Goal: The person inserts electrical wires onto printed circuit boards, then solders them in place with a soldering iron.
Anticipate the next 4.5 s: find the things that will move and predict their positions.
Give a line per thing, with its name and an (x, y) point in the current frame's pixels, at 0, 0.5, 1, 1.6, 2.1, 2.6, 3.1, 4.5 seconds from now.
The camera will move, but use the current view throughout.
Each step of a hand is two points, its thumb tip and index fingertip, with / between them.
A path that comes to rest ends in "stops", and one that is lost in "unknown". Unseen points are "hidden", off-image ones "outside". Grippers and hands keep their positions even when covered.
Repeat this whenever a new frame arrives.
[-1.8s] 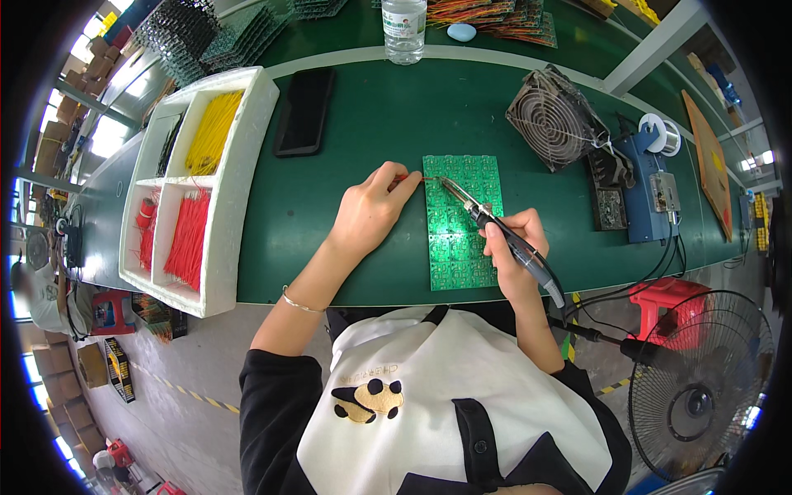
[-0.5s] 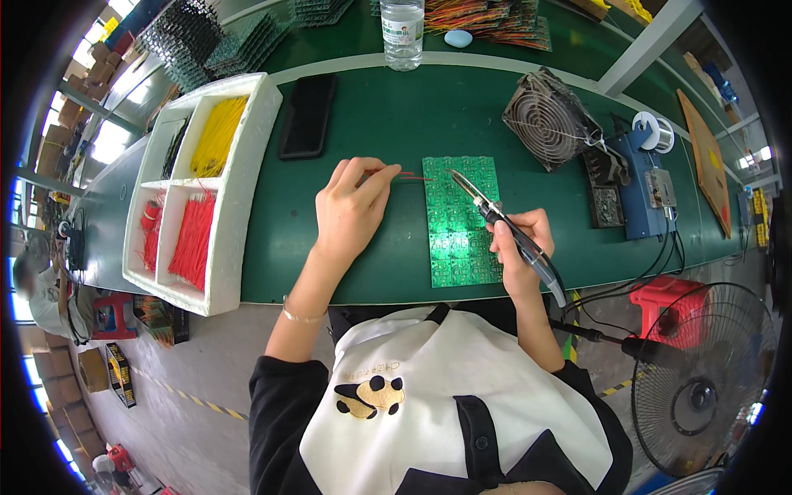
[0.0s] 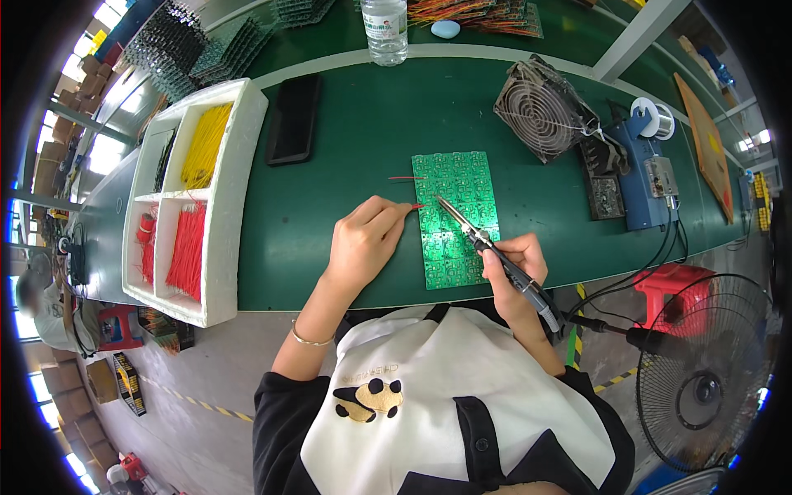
short red wire: hidden hidden hidden hidden hidden hidden (400, 228) (424, 234)
left hand: (399, 215)/(407, 209) (401, 217)/(408, 209) (401, 216)/(406, 212) (400, 217)/(408, 211) (400, 218)/(408, 209) (400, 217)/(409, 209) (381, 236)/(385, 230) (406, 248)/(414, 237)
right hand: (485, 252)/(498, 250) (483, 257)/(498, 256) (481, 259)/(495, 258) (480, 260)/(495, 259) (483, 262)/(496, 259) (488, 255)/(501, 254) (488, 258)/(508, 246) (501, 271)/(509, 268)

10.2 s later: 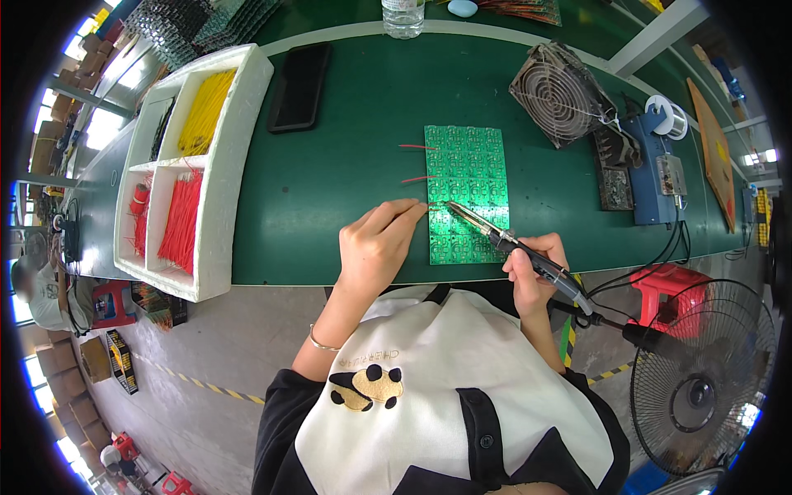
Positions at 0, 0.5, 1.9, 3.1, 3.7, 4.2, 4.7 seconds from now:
short red wire: (432, 205) (433, 207) (415, 199) stops
left hand: (411, 216)/(419, 210) (412, 218)/(421, 209) (412, 238)/(421, 231) (408, 233)/(419, 220) stops

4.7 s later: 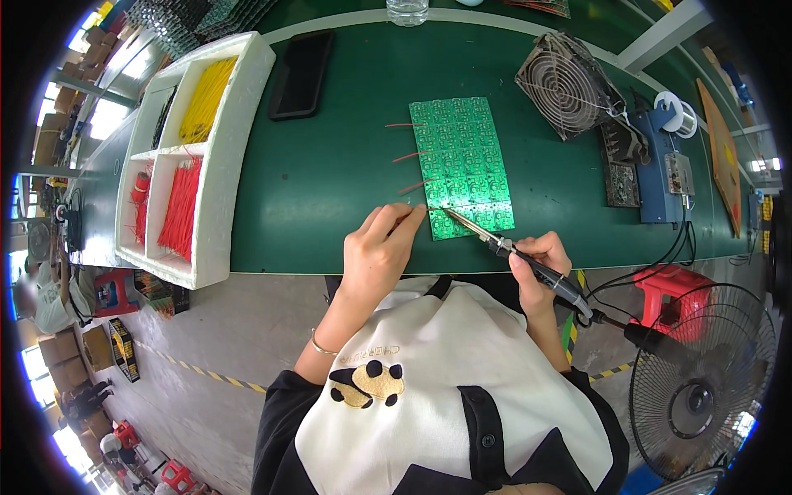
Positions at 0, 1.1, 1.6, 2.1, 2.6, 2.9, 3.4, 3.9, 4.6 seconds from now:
soldering iron: (520, 257) (526, 243) (526, 243) (525, 243) (528, 242) (529, 241) (538, 225) (555, 224) (524, 255)
green circuit board panel: (462, 167) (462, 167) (462, 167) (462, 167) (462, 167) (462, 167) (460, 165) (463, 141) (463, 141)
short red wire: (431, 208) (432, 209) (431, 208) (430, 208) (430, 207) (430, 208) (414, 179) stops
left hand: (407, 223)/(421, 207) (407, 224)/(419, 207) (407, 225)/(420, 208) (406, 224)/(419, 207) (407, 223)/(419, 207) (408, 224)/(419, 208) (429, 262)/(444, 251) (420, 226)/(432, 217) (422, 217)/(419, 210)
right hand: (512, 254)/(524, 255) (530, 250)/(535, 236) (527, 251)/(533, 239) (524, 251)/(530, 242) (530, 250)/(534, 238) (534, 250)/(537, 240) (541, 232)/(541, 220) (541, 230)/(554, 226) (511, 261)/(527, 254)

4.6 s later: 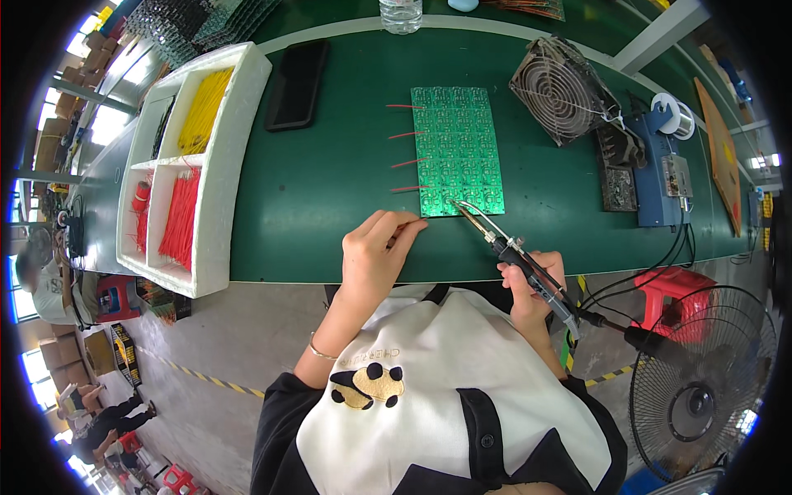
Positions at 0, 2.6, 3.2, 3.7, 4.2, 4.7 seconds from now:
soldering iron: (520, 262) (504, 274) stops
right hand: (507, 269)/(523, 261) (493, 279)/(509, 272) stops

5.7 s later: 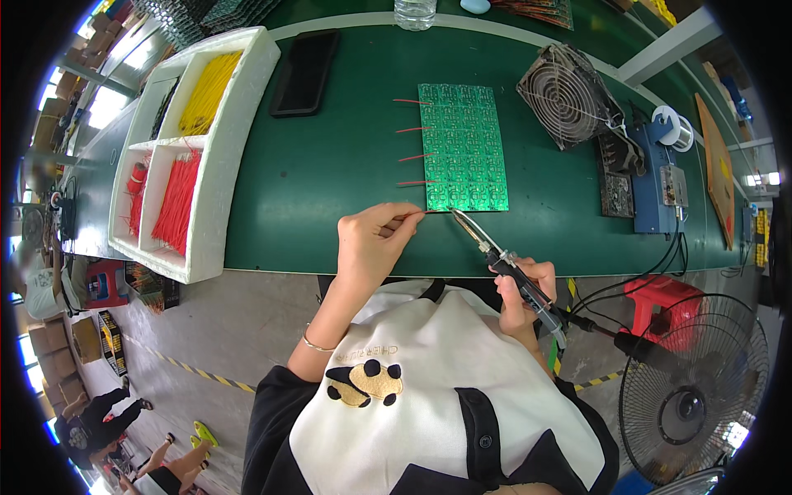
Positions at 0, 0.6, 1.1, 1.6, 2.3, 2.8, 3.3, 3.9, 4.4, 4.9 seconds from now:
soldering iron: (511, 272) (571, 213) (581, 219) (577, 214) (582, 213) (583, 214) (585, 220) (589, 225) (558, 224) (558, 232)
short red wire: (431, 213) (423, 211) hidden hidden (405, 242) stops
bunch of black wires: (163, 110) (163, 110) (163, 110) (163, 110) (181, 93) (173, 91) (161, 92) (173, 85) hidden hidden
left hand: (416, 215)/(416, 210) (421, 204)/(418, 195) (436, 194)/(431, 197) (434, 211)/(423, 216) (184, 98)/(180, 96) (171, 92)/(170, 91) (158, 87)/(162, 84) (164, 82)/(165, 81) (222, 43)/(221, 46) (204, 3)/(209, 4)
right hand: (502, 276)/(517, 271) (567, 221)/(571, 221) (575, 212)/(573, 220) (574, 208)/(570, 219) (578, 210)/(576, 212) (574, 206)/(574, 210) (580, 209)/(577, 219) (581, 213)/(580, 218) (544, 203)/(550, 207) (547, 207)/(553, 211)

